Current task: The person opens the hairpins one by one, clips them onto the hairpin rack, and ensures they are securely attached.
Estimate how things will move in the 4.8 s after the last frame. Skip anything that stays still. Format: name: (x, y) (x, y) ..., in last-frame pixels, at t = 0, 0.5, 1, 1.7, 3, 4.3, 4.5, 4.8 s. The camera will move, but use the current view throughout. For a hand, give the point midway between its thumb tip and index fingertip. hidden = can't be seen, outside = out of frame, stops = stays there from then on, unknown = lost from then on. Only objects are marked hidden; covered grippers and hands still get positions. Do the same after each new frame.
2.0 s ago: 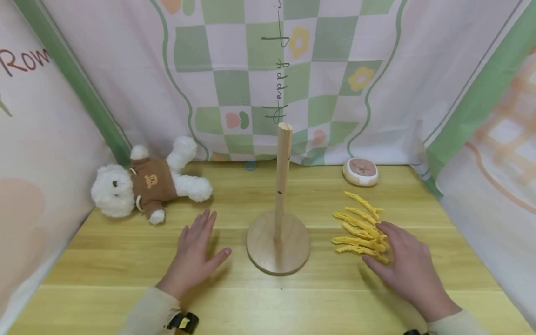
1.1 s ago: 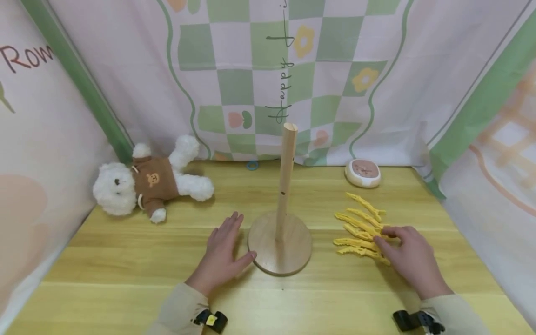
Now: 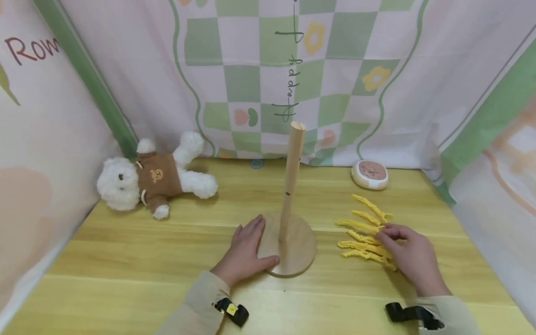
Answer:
yellow hair clip: (359, 226) (351, 219) (331, 224) (313, 230) (296, 234) (289, 235) stops
right hand: (388, 233) (383, 226) (363, 233) (343, 239) (326, 241) (315, 239) (315, 239) (321, 235)

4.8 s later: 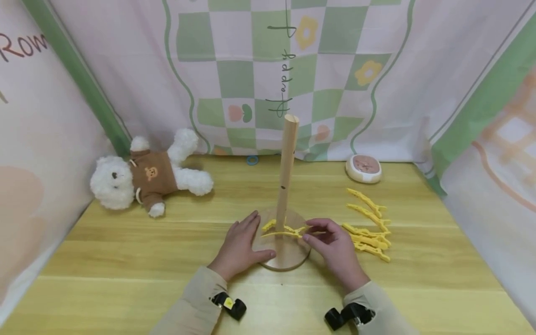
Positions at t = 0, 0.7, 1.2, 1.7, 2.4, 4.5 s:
yellow hair clip: (368, 214) (368, 214) (368, 214) (366, 214) (367, 206) (303, 225)
right hand: (316, 229) (366, 212) (406, 208) (396, 215) (394, 215) (333, 233)

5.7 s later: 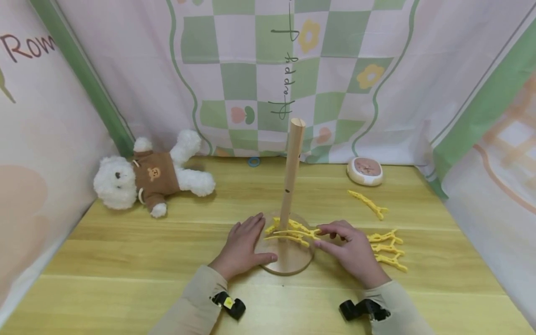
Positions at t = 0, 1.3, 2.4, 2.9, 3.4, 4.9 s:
yellow hair clip: (367, 202) (367, 202) (367, 202) (367, 202) (368, 202) (323, 203)
right hand: (325, 236) (316, 231) (379, 212) (389, 210) (392, 208) (352, 211)

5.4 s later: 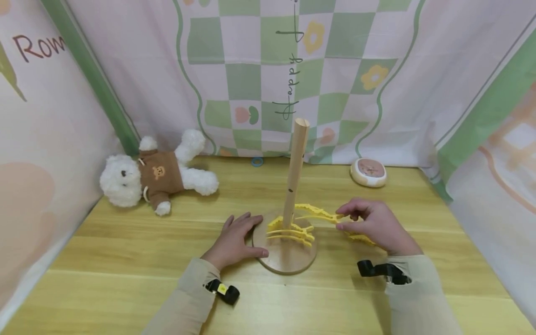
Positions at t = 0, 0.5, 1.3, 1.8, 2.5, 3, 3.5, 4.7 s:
yellow hair clip: (317, 213) (308, 219) (296, 221) (291, 221) stops
yellow hair clip: (362, 238) hidden hidden hidden hidden hidden hidden (372, 242)
right hand: (347, 219) (337, 224) (327, 227) (319, 227) (321, 226) (345, 223) (375, 225) (400, 249)

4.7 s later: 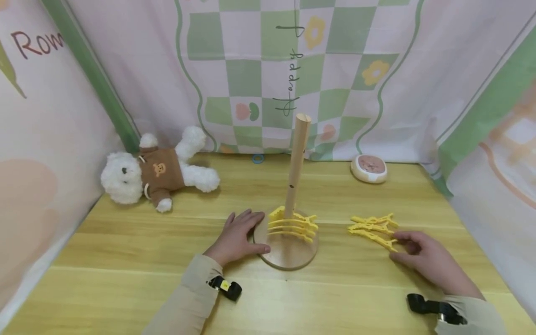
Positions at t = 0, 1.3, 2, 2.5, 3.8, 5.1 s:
yellow hair clip: (374, 237) (347, 217) (318, 214) (311, 213) (298, 212) (295, 213)
right hand: (401, 245) (378, 227) (351, 226) (341, 223) (329, 217) (338, 212)

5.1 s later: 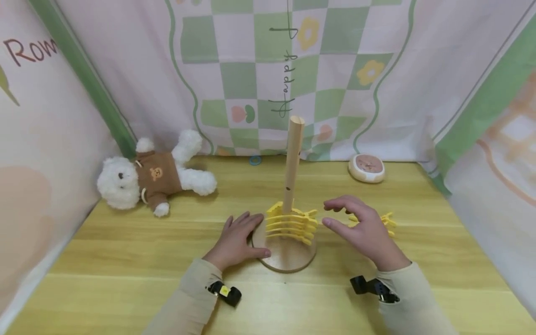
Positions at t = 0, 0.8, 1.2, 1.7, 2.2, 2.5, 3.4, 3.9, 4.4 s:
yellow hair clip: hidden (364, 225) (364, 225) (368, 228) (364, 219) (357, 211) (328, 205) (316, 207) (303, 207)
right hand: (335, 213) (375, 220) (392, 221) (395, 229) (393, 224) (389, 218) (365, 217) (349, 218) (338, 216)

